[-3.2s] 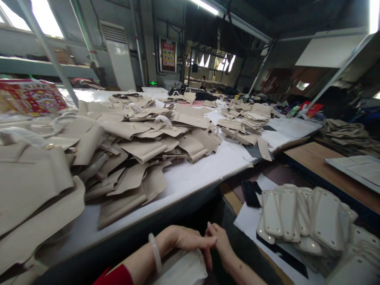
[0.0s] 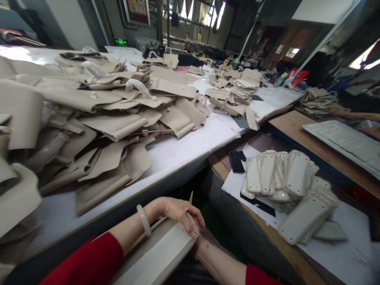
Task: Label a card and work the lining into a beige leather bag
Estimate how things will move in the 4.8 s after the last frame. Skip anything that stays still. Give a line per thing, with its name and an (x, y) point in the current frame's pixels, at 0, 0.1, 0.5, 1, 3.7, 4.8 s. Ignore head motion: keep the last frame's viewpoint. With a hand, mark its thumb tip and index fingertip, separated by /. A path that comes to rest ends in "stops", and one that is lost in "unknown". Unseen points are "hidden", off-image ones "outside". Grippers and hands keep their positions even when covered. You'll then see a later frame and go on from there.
beige leather bag: (160, 253) (160, 256) (162, 255) (163, 252) (163, 253) (170, 245)
yellow scraper tool: hidden hidden (224, 250) (206, 250) hidden (198, 201)
left hand: (194, 241)/(204, 230) (192, 243)/(205, 231) (196, 244)/(206, 229) (196, 239)/(206, 223) (184, 214)/(185, 221) (185, 215)/(188, 202)

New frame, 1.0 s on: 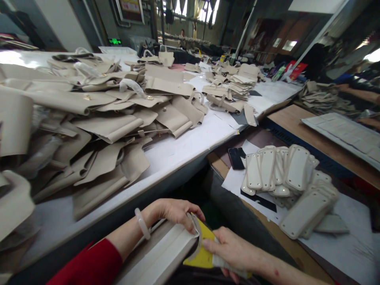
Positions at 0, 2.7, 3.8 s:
beige leather bag: (162, 254) (162, 255) (169, 247)
yellow scraper tool: (205, 250) hidden (197, 201)
left hand: (195, 239)/(206, 222) (183, 214)/(184, 222) (183, 216)/(186, 202)

